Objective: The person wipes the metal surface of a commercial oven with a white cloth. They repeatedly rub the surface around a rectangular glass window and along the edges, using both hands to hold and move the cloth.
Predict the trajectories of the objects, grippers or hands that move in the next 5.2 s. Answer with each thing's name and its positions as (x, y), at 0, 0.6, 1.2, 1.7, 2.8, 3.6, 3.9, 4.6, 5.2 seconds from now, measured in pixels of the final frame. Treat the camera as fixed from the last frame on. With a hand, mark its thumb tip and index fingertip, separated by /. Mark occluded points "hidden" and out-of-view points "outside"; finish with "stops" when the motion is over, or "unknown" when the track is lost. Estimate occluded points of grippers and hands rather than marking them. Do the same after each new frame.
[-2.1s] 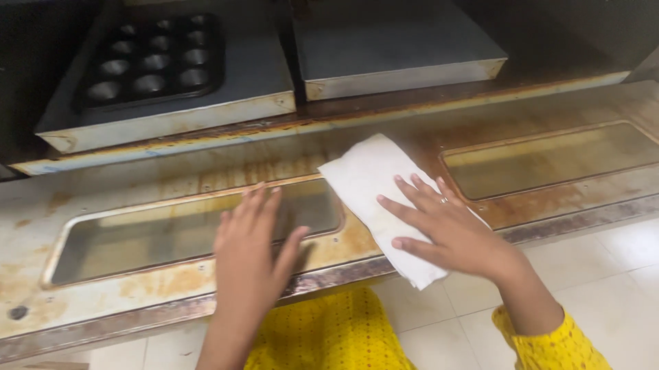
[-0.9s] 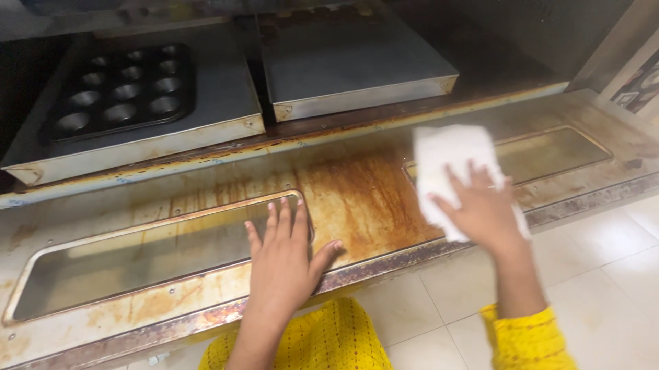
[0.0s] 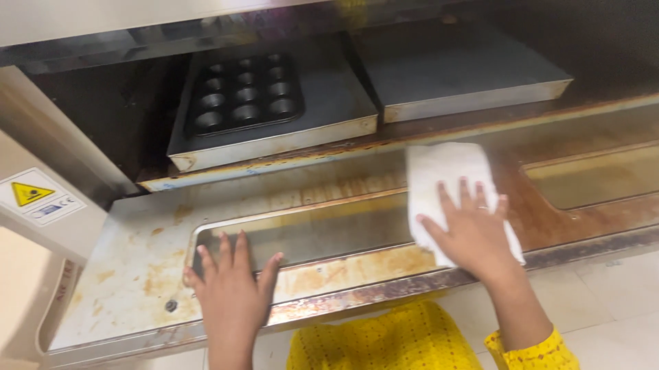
white cloth: (458, 203) (356, 230) (461, 212) (338, 243) (202, 254) (388, 246) (276, 238) (124, 295) (176, 291)
left hand: (277, 258)/(236, 234) (277, 257)/(233, 237) (281, 258)/(239, 236) (261, 254)/(233, 228) (230, 243)/(186, 228) (401, 253)/(387, 216) (288, 237)/(271, 209) (144, 298)/(121, 274) (192, 294)/(173, 264)
right hand: (422, 220)/(441, 181) (346, 261)/(337, 216) (424, 223)/(452, 193) (364, 231)/(371, 196) (418, 223)/(431, 191) (416, 226)/(430, 196) (418, 225)/(432, 195) (421, 226)/(435, 200) (422, 227)/(437, 199)

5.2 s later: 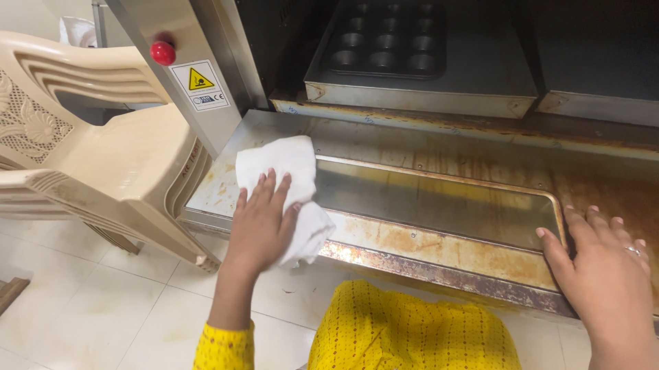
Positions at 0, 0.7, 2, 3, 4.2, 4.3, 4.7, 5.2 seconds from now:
white cloth: (282, 198) (284, 208) (282, 212) (284, 210) (283, 212) (282, 215) (281, 211) (285, 193)
left hand: (294, 206)/(285, 175) (293, 229)/(292, 196) (296, 231)/(284, 200) (300, 226)/(287, 193) (300, 224)/(285, 193) (300, 232)/(284, 200) (297, 225)/(281, 194) (299, 192)/(285, 166)

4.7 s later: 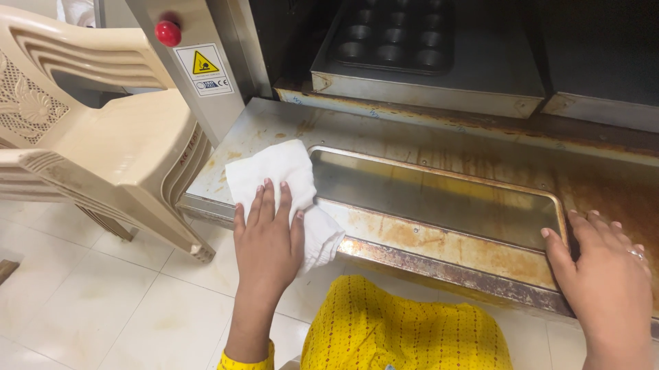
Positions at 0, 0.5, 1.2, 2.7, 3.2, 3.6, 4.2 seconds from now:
white cloth: (281, 201) (285, 184) (283, 205) (280, 201) (313, 176) (430, 221) (251, 154)
left hand: (298, 217)/(283, 185) (299, 184)/(286, 158) (298, 226)/(286, 193) (300, 215)/(284, 183) (333, 177)/(317, 148) (442, 227)/(443, 190) (270, 147)/(256, 126)

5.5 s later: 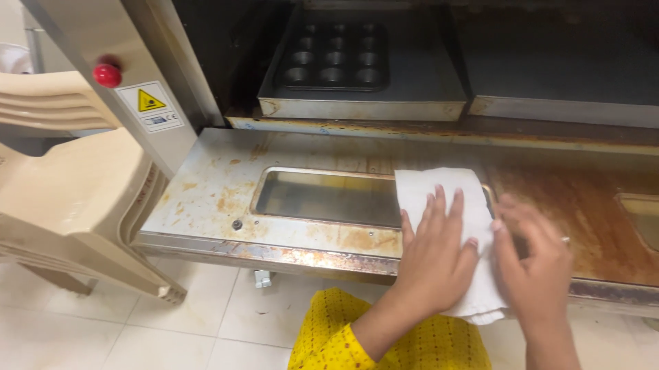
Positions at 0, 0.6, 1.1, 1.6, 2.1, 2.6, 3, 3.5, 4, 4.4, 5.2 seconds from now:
white cloth: (450, 241) (370, 225) (583, 233) (512, 225) (502, 184) outside (487, 217) (570, 228) outside (511, 218) outside
left hand: (471, 243)/(451, 194) (338, 198)/(311, 172) (349, 210)/(320, 181) (394, 214)/(366, 176) (408, 220)/(382, 185) (409, 220)/(380, 185) (405, 217)/(383, 181) (402, 217)/(381, 183) (405, 218)/(385, 184) (419, 214)/(396, 180) (537, 245)/(486, 194)
right hand: (498, 224)/(496, 209) (361, 257)/(365, 212) (561, 236)/(578, 210) (493, 239)/(499, 216) (478, 200)/(474, 165) (640, 212)/outside (449, 233)/(460, 197) (531, 234)/(554, 202) (634, 230)/outside (497, 249)/(501, 204) outside

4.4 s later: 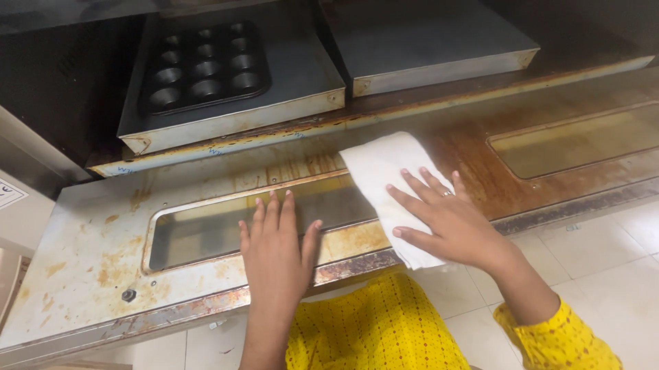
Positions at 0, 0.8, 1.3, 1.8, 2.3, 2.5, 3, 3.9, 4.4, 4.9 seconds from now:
white cloth: (402, 197) (575, 128) (634, 108) (650, 141) (509, 170) (428, 195) (356, 238) (160, 248) (332, 215) (240, 230)
left hand: (316, 223)/(285, 194) (428, 217)/(375, 180) (428, 218)/(378, 182) (423, 216)/(376, 182) (415, 214)/(371, 182) (391, 210)/(383, 184) (364, 222)/(342, 185) (220, 236)/(176, 210) (391, 233)/(345, 185) (293, 232)/(253, 196)
right hand: (398, 232)/(391, 186) (560, 146)/(557, 114) (607, 122)/(618, 97) (615, 135)/outside (470, 181)/(503, 153) (390, 213)/(416, 174) (394, 190)/(402, 152) (393, 205)/(403, 176) stops

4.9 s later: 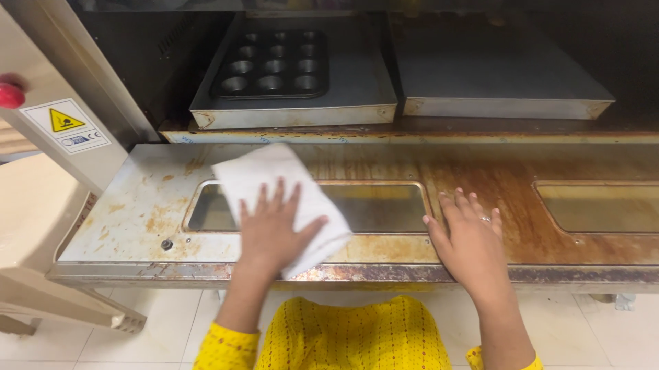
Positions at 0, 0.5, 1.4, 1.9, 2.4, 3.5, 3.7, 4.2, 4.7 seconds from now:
white cloth: (281, 208) (236, 206) (238, 207) (234, 206) (230, 206) (240, 212) (280, 214) (299, 216) (327, 237)
left hand: (327, 220)/(298, 182) (280, 215)/(252, 185) (283, 218)/(253, 185) (280, 219)/(252, 184) (277, 220)/(249, 187) (286, 221)/(261, 188) (325, 228)/(298, 189) (341, 234)/(317, 192) (365, 269)/(350, 214)
right hand: (428, 219)/(445, 194) (427, 218)/(443, 193) (426, 221)/(418, 195) (425, 221)/(418, 193) (423, 221)/(420, 194) (425, 222)/(438, 197) (425, 222)/(437, 197) (424, 220)/(435, 196) (415, 228)/(430, 205)

